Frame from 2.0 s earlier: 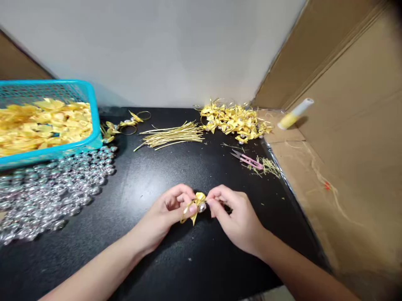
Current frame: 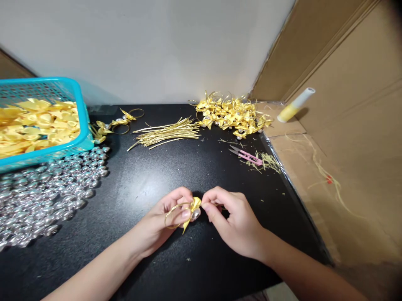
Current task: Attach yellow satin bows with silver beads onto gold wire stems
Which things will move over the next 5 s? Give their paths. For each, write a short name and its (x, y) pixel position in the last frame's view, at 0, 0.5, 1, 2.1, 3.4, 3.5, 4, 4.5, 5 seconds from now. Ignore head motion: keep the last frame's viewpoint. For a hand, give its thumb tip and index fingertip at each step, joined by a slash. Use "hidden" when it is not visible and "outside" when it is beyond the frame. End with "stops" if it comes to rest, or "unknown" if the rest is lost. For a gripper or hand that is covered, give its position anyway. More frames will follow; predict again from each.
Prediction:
yellow satin bow with silver bead and gold loop: (194, 208) (194, 208) (194, 208) (194, 209) (195, 206) (195, 206) (197, 208) (195, 203) (190, 196)
needle with yellow thread: (210, 203) (210, 203) (211, 204) (207, 204) (213, 202) (213, 202) (209, 197) (202, 206) (221, 191)
left hand: (193, 213)/(190, 209) (193, 214)/(188, 210) (193, 215)/(183, 216) (193, 214)/(186, 213) (191, 211)/(193, 208) (193, 211)/(194, 210) (199, 210)/(190, 205) (195, 201)/(177, 204) (191, 197)/(182, 201)
right hand: (204, 205)/(203, 213) (204, 205)/(202, 212) (204, 205)/(201, 213) (201, 205)/(201, 213) (204, 202)/(203, 209) (203, 202)/(202, 211) (200, 209)/(199, 208) (204, 218)/(197, 231) (267, 182)/(264, 178)

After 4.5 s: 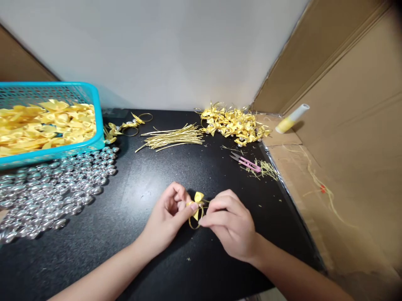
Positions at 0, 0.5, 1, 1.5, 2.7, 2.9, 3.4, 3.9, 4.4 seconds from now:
yellow satin bow with silver bead and gold loop: (198, 203) (194, 197) (194, 198) (192, 197) (199, 203) stops
needle with yellow thread: (206, 206) (224, 192) (282, 187) (243, 191) (214, 197) (210, 205) (215, 193) stops
left hand: (199, 202)/(181, 204) (195, 198)/(185, 202) (195, 199)/(189, 202) (193, 196)/(193, 193) (199, 205)/(204, 190) (197, 203)/(203, 191) (197, 201)/(203, 194) (198, 204)/(203, 196) (201, 213)/(204, 197)
right hand: (207, 217)/(201, 228) (265, 185)/(263, 182) (386, 168)/outside (348, 159)/(352, 159) (222, 200)/(213, 193) (207, 207)/(204, 210) (209, 208)/(207, 214) stops

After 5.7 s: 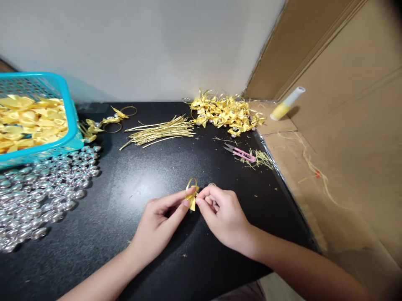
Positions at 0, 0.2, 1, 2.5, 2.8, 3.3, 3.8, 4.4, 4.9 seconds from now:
needle with yellow thread: (210, 186) (211, 185) hidden (210, 188) (210, 188) (210, 187) (210, 188) (180, 186) (187, 190)
left hand: (191, 203)/(198, 191) (192, 203)/(197, 184) (189, 204)/(186, 191) (181, 205)/(187, 202) (183, 204)/(185, 205) (187, 202)/(185, 206) (188, 206)/(189, 208) (183, 202)/(184, 204) (187, 206)/(190, 207)
right hand: (199, 200)/(199, 208) (198, 199)/(199, 206) (195, 199)/(195, 204) (194, 206)/(197, 210) (195, 204)/(198, 210) (195, 204)/(199, 211) (196, 204)/(197, 211) (192, 216)/(196, 217) (203, 206)/(201, 206)

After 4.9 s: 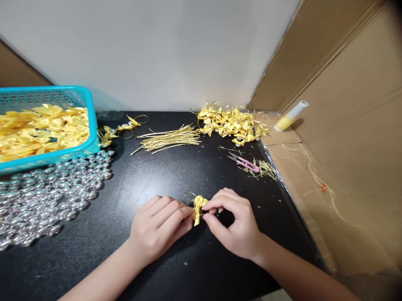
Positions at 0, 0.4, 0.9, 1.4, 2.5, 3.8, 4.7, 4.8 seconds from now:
needle with yellow thread: (192, 196) (188, 201) (190, 200) (193, 201) (197, 198) (200, 221) stops
left hand: (191, 212)/(193, 213) (193, 213)/(196, 214) (190, 208)/(194, 208) (193, 207)/(194, 214) (192, 209)/(192, 214) (196, 210)/(194, 228) (193, 205)/(192, 223) (193, 205)/(191, 224)
right hand: (206, 213)/(204, 213) (201, 210)/(201, 202) (199, 214)/(200, 206) (201, 210)/(205, 204) (192, 228)/(193, 212) (201, 213)/(197, 210) (203, 207)/(203, 208) (202, 208)/(202, 209)

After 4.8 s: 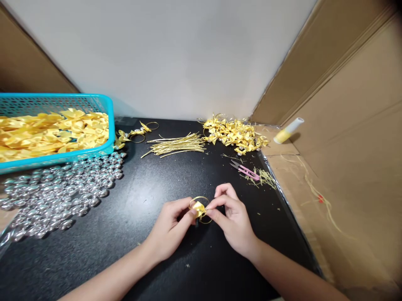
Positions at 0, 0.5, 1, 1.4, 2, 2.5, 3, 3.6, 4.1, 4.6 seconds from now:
yellow satin bow with silver bead and gold loop: (200, 210) (198, 210) (198, 210) (200, 211) (200, 211) (201, 209) (198, 203) (196, 192) (195, 177) (195, 176)
needle with yellow thread: (206, 220) (205, 221) (206, 222) (206, 222) (204, 223) (206, 223) (202, 222) (223, 193) (206, 178) (221, 164)
left hand: (198, 207)/(195, 225) (198, 213)/(200, 217) (199, 212)/(200, 219) (194, 214)/(194, 217) (201, 213)/(194, 228) (196, 210)/(191, 224) (195, 203)/(189, 215) (194, 191)/(189, 202) (194, 174)/(190, 186) (194, 174)/(192, 184)
right hand: (206, 210)/(206, 211) (205, 211)/(203, 215) (206, 211)/(203, 215) (208, 211)/(204, 216) (207, 215)/(203, 221) (213, 212)/(213, 218) (209, 201)/(209, 198) (273, 180)/(272, 175) (212, 167)/(208, 169) (274, 140)/(278, 143)

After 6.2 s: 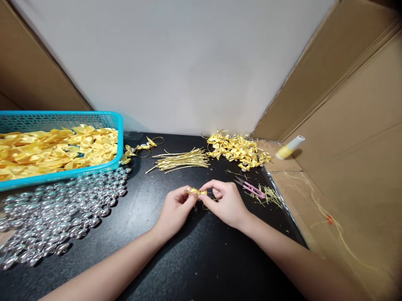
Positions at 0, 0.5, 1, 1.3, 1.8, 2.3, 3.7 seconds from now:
yellow satin bow with silver bead and gold loop: (199, 193) (198, 196) (196, 192) (195, 191) (193, 191) (190, 198) (201, 208)
needle with yellow thread: (208, 203) (212, 199) (210, 199) (220, 194) (244, 180) (228, 190) (196, 182)
left hand: (199, 193)/(198, 203) (201, 198)/(199, 207) (194, 192)/(195, 201) (194, 191)/(193, 202) (191, 191)/(191, 201) (190, 187)/(179, 199) (199, 187)/(197, 204)
right hand: (200, 196)/(199, 195) (205, 196)/(200, 198) (208, 186)/(207, 190) (235, 171)/(235, 181) (331, 152)/(328, 160) (258, 165)/(256, 165) (203, 191)/(206, 193)

